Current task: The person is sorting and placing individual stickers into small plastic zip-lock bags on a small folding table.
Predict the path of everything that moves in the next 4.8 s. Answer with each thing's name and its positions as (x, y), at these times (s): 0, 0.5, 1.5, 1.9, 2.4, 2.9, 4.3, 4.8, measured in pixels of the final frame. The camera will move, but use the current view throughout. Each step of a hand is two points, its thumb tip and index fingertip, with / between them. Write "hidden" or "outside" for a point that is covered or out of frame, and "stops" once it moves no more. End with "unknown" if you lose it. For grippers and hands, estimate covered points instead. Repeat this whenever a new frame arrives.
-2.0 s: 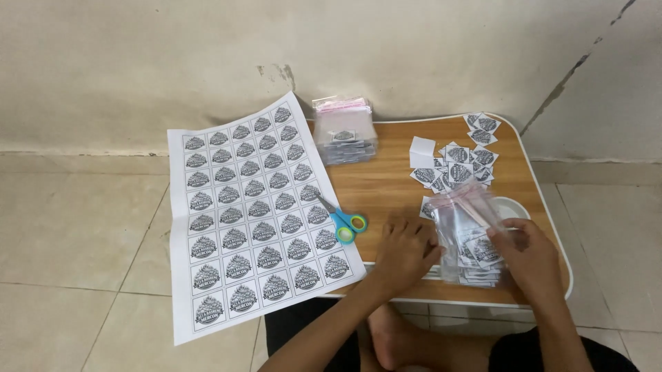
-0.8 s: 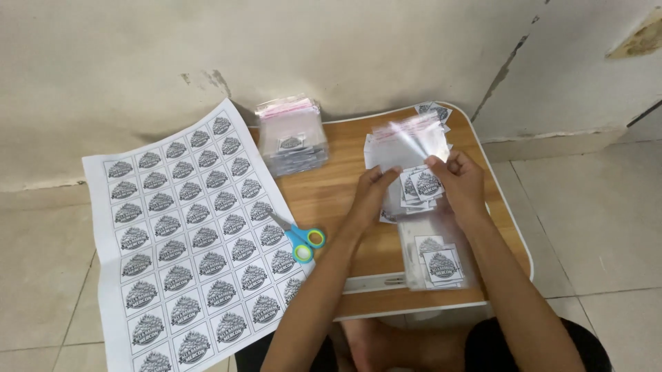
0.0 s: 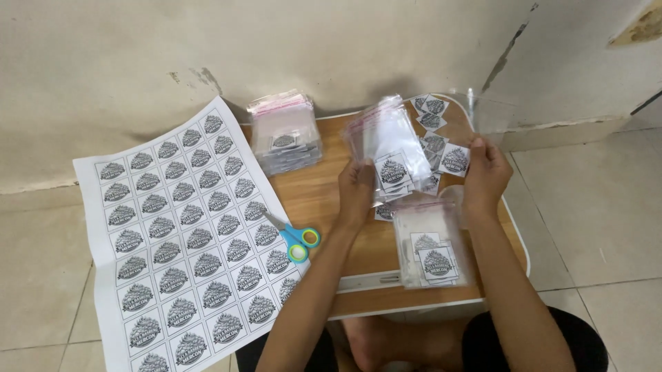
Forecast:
stack of clear bags with stickers: (389, 151) (388, 149) (399, 164) (380, 150) (398, 164) (384, 158) (365, 166) (365, 166)
few clear bags with stickers: (473, 137) (485, 131) (418, 145) (495, 126) (420, 151) (444, 135) (410, 150) (411, 151)
left hand: (369, 166)/(376, 172) (377, 162)/(380, 169) (383, 165)/(388, 169) (364, 162)/(369, 163) (384, 166)/(386, 169) (366, 160)/(375, 167) (390, 162)/(391, 165) (386, 163)/(387, 167)
right hand: (479, 144)/(474, 138) (492, 145)/(491, 126) (432, 154)/(426, 153) (501, 137)/(487, 132) (411, 156)/(419, 153) (459, 147)/(450, 152) (431, 154)/(423, 159) (434, 148)/(428, 149)

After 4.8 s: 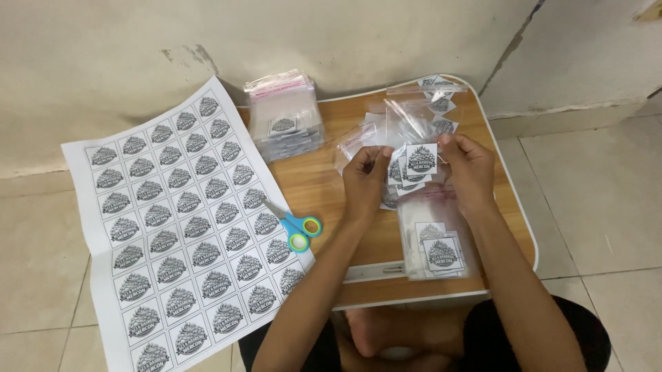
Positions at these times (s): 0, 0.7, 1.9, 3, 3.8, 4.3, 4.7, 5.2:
few clear bags with stickers: (419, 137) (414, 144) (409, 145) (433, 140) (415, 138) (418, 144) (416, 153) (413, 146)
left hand: (393, 150)/(393, 154) (391, 149)/(392, 145) (375, 143)/(376, 144) (353, 140)/(361, 133) (395, 153)/(395, 146) (407, 160)/(399, 144) (405, 163)/(386, 122) (403, 156)/(394, 130)
right hand: (443, 135)/(437, 136) (453, 144)/(448, 138) (448, 136)/(439, 144) (479, 126)/(476, 132) (414, 156)/(432, 127) (419, 158)/(429, 144) (429, 151)/(444, 111) (441, 147)/(435, 114)

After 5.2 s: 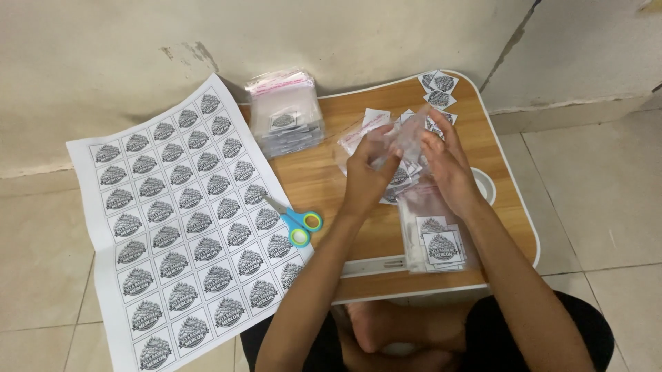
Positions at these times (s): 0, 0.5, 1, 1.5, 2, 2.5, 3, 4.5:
few clear bags with stickers: (412, 142) (408, 139) (422, 134) (404, 127) (314, 95) (281, 105) stops
left hand: (402, 151)/(392, 126) (405, 152)/(395, 137) (397, 152)/(394, 147) (385, 148)/(384, 147) (294, 122)/(296, 118) (269, 123)/(270, 128) (260, 105)/(239, 119) (391, 230)/(401, 234)
right hand: (439, 142)/(433, 109) (421, 150)/(418, 138) (439, 134)/(435, 127) (454, 132)/(446, 128) (466, 134)/(461, 128) (463, 139)/(461, 129) (463, 140)/(465, 126) (457, 217)/(462, 209)

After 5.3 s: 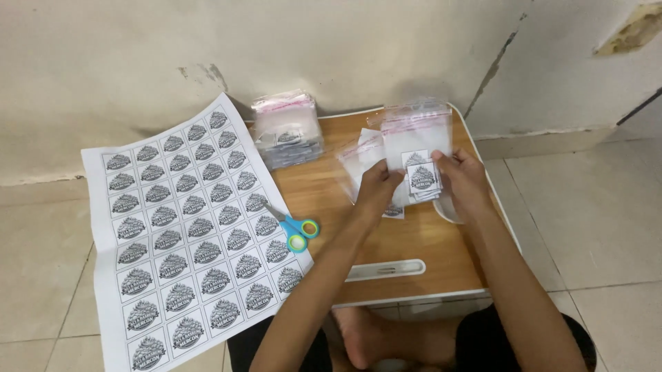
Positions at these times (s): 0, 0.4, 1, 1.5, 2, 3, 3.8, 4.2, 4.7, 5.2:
stack of clear bags with stickers: (417, 155) (404, 148) (407, 149) (384, 146) (393, 148) (393, 152) (389, 152) (379, 146) (390, 151) (393, 153)
few clear bags with stickers: hidden hidden hidden (463, 122) (429, 137) (415, 135) (417, 137) (466, 138) (447, 136) (444, 136)
left hand: (405, 173)/(402, 163) (387, 165)/(389, 158) (385, 160)/(389, 148) (361, 160)/(367, 152) (374, 159)/(378, 149) (374, 160)/(379, 156) (372, 156)/(376, 156) (365, 157)/(365, 156) (378, 159)/(379, 158) (379, 161)/(382, 158)
right hand: (434, 155)/(436, 151) (421, 150)/(427, 147) (427, 143)/(425, 151) (469, 140)/(462, 135) (442, 148)/(436, 145) (421, 155)/(417, 151) (431, 155)/(424, 153) (470, 151)/(467, 149) (460, 144)/(458, 144) (452, 148)/(452, 147)

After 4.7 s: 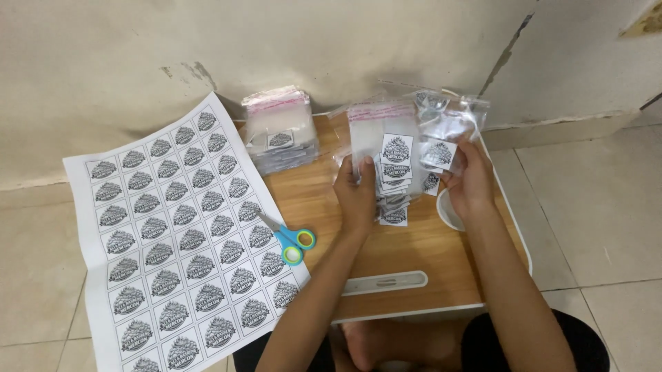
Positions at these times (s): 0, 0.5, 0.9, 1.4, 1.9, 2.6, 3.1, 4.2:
stack of clear bags with stickers: (385, 151) (388, 153) (395, 153) (378, 148) (396, 168) (403, 190) stops
few clear bags with stickers: (448, 130) (445, 130) (428, 127) (464, 126) (464, 126) (402, 134) (406, 153) (384, 147)
left hand: (371, 159)/(373, 158) (373, 161)/(376, 157) (380, 160)/(383, 155) (358, 158)/(361, 155) (383, 168)/(364, 153) (395, 163)/(387, 146) (403, 169)/(400, 149) (392, 165)/(386, 153)
right hand: (462, 139)/(460, 139) (454, 143)/(453, 141) (435, 141)/(438, 143) (463, 146)/(466, 146) (468, 140)/(471, 138) (413, 164)/(410, 149) (409, 159)/(422, 135) (406, 162)/(406, 153)

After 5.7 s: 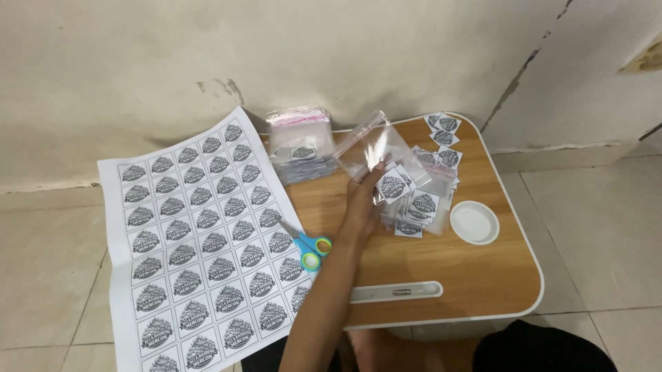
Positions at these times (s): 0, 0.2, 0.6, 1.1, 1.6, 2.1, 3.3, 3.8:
left hand: (385, 163)/(385, 162) (384, 164)/(384, 163) (388, 164)/(393, 160) (400, 173)/(400, 166) (387, 167)/(391, 162) (383, 165)/(384, 160) (367, 159)/(381, 164) (384, 162)/(384, 159)

